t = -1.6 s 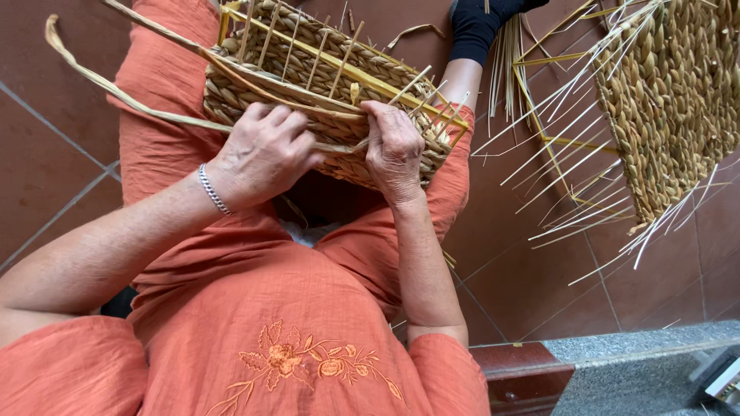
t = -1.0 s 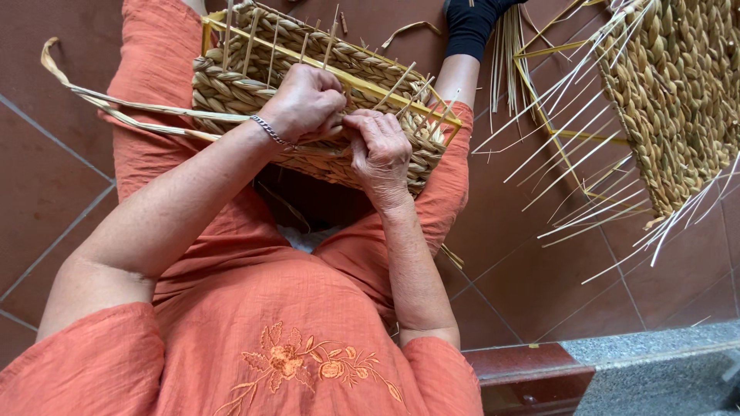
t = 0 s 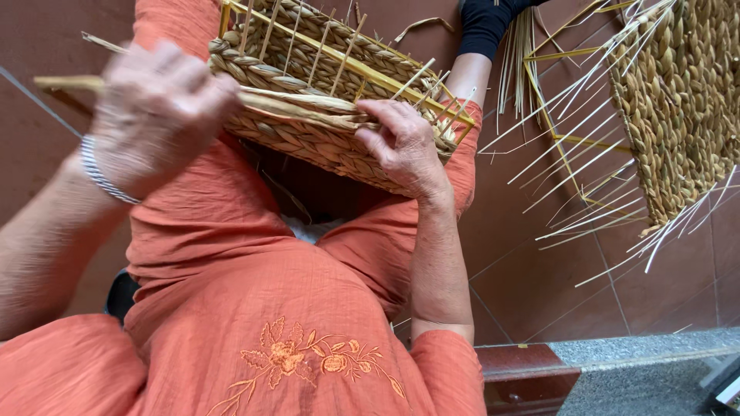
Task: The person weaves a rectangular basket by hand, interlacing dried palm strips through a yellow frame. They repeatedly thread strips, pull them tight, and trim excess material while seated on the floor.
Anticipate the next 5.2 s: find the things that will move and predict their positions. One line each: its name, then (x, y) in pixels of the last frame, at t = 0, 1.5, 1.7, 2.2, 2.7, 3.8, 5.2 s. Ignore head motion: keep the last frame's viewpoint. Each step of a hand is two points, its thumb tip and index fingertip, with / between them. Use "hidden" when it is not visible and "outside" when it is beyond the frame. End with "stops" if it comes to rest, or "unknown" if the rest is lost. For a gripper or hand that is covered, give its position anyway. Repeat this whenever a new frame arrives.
woven rectangular basket with yellow frame: (339, 102) (335, 84) (338, 69) (334, 70) (341, 70) (349, 98) (321, 94)
left hand: (228, 101)/(214, 103) (351, 54)/(368, 56) (375, 81)/(381, 99) (311, 8)/outside (338, 35)/(331, 29) (314, 61)/(293, 54) outside
right hand: (364, 130)/(363, 106) (337, 119)/(363, 118) (346, 107)/(369, 107) (365, 100)/(392, 76) (373, 106)/(368, 82) (456, 165)/(464, 156) (380, 70)/(384, 71)

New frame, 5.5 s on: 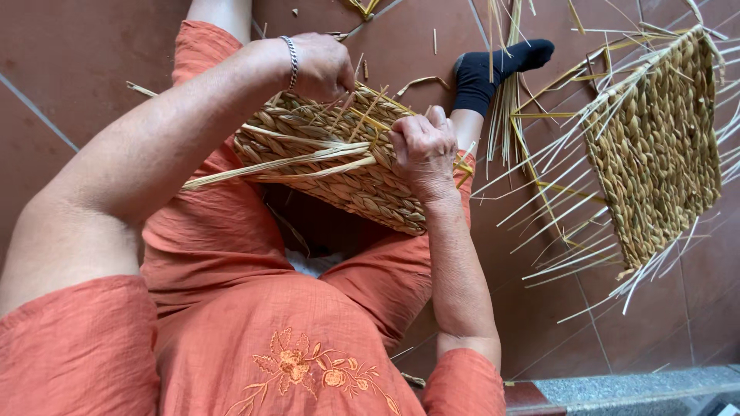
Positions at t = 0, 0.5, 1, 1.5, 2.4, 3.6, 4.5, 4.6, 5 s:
woven rectangular basket with yellow frame: (345, 156) (356, 156) (352, 151) (371, 165) (358, 148) (353, 144) stops
left hand: (340, 95)/(347, 101) (360, 105)/(376, 103) (401, 148)/(392, 150) (388, 103)/(388, 91) (308, 171)/(297, 151) (361, 124)/(356, 124) (289, 126)/(293, 121) (283, 115)/(286, 114) (276, 147)/(272, 146)
right hand: (389, 131)/(395, 128) (448, 162)/(451, 155) (437, 158)/(437, 156) (436, 177)/(442, 172) (368, 148)/(370, 146) (372, 153)/(371, 144) (361, 135)/(367, 129) (359, 134)/(373, 121) (349, 137)/(345, 123)

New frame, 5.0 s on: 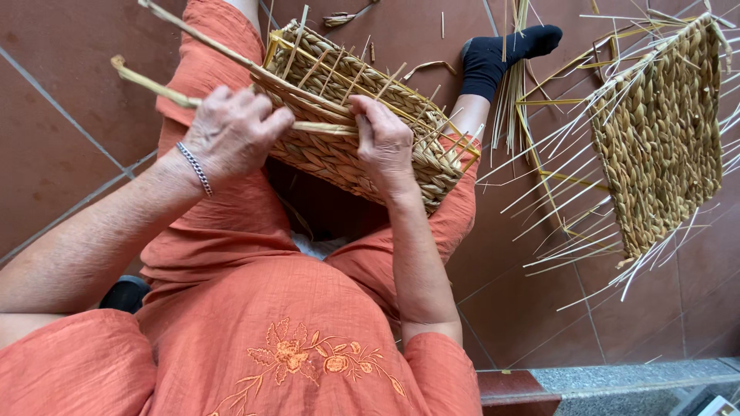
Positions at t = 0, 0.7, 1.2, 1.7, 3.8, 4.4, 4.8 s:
woven rectangular basket with yellow frame: (361, 119) (358, 118) (361, 119) (360, 131) (345, 141) (396, 147) (396, 147)
long dried palm strip: hidden hidden hidden hidden (467, 266) (401, 240) (174, 228)
left hand: (281, 121)/(278, 120) (345, 87)/(341, 88) (287, 82)/(288, 70) (284, 78)/(263, 65) (327, 215)/(333, 212) (447, 185)/(456, 178) (393, 89)/(402, 72)
right hand: (357, 113)/(353, 97) (358, 112)/(355, 103) (347, 110)/(348, 106) (449, 170)/(472, 158) (443, 300)/(444, 302) (372, 328)/(381, 321) (395, 202)/(398, 195)

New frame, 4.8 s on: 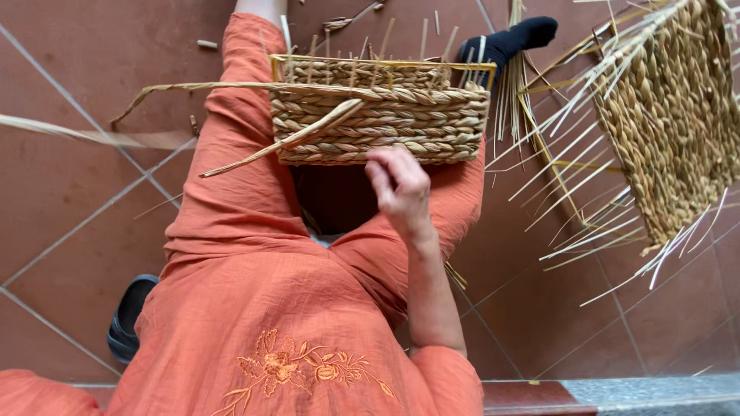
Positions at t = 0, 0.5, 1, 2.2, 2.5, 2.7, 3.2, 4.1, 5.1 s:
woven rectangular basket with yellow frame: (379, 113) (373, 92) (375, 86) (371, 83) (375, 84) stops
long dried palm strip: (69, 134) (141, 59) (167, 76) (147, 57) (152, 66) (159, 81) (147, 114) (135, 117) (261, 0)
left hand: outside (285, 56)/(280, 43) (333, 65)/(325, 56) (272, 56)/(275, 50) (299, 64)/(305, 54) (324, 73)/(323, 73) (332, 99)/(329, 100) (283, 96)/(263, 73) (320, 73)/(309, 67)
right hand: (369, 164)/(371, 155) (352, 72)/(352, 61) (355, 76)/(355, 67) (343, 75)/(333, 56) (344, 67)/(341, 56) (349, 67)/(346, 58) (332, 61)/(331, 56) (331, 57)/(325, 42) (326, 66)/(316, 55)

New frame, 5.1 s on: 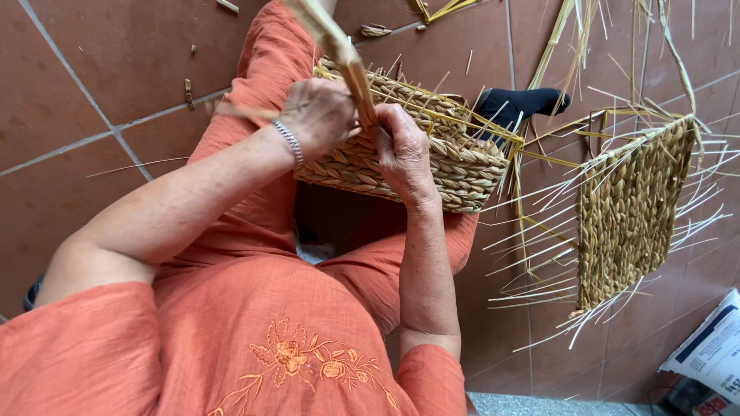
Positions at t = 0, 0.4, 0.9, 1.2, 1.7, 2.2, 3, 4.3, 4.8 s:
long dried palm strip: (330, 44) (292, 61) (197, 98) (203, 79) (195, 66) (199, 85) (181, 121) hidden hidden
left hand: (355, 113)/(345, 103) (353, 140)/(346, 144) (303, 116)/(292, 105) (304, 118)/(291, 95) (295, 94)/(292, 94) (345, 96)/(335, 94) (300, 97)/(279, 96) unknown
right hand: (373, 126)/(368, 116) (366, 116)/(364, 107) (357, 111)/(362, 106) (355, 109)/(354, 101) (348, 129)/(344, 111) (354, 113)/(354, 103) (337, 96)/(341, 88) outside outside

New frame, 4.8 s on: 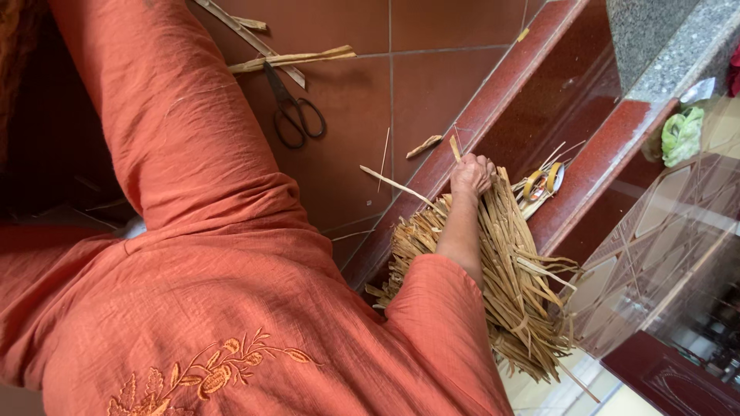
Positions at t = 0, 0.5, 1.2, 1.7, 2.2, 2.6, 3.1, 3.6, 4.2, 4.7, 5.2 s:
long dried palm strip: (464, 171) (276, 82) outside outside outside outside outside outside outside outside outside
right hand: (454, 159)/(460, 156) (281, 68)/(278, 64) outside outside outside outside outside outside outside outside unknown

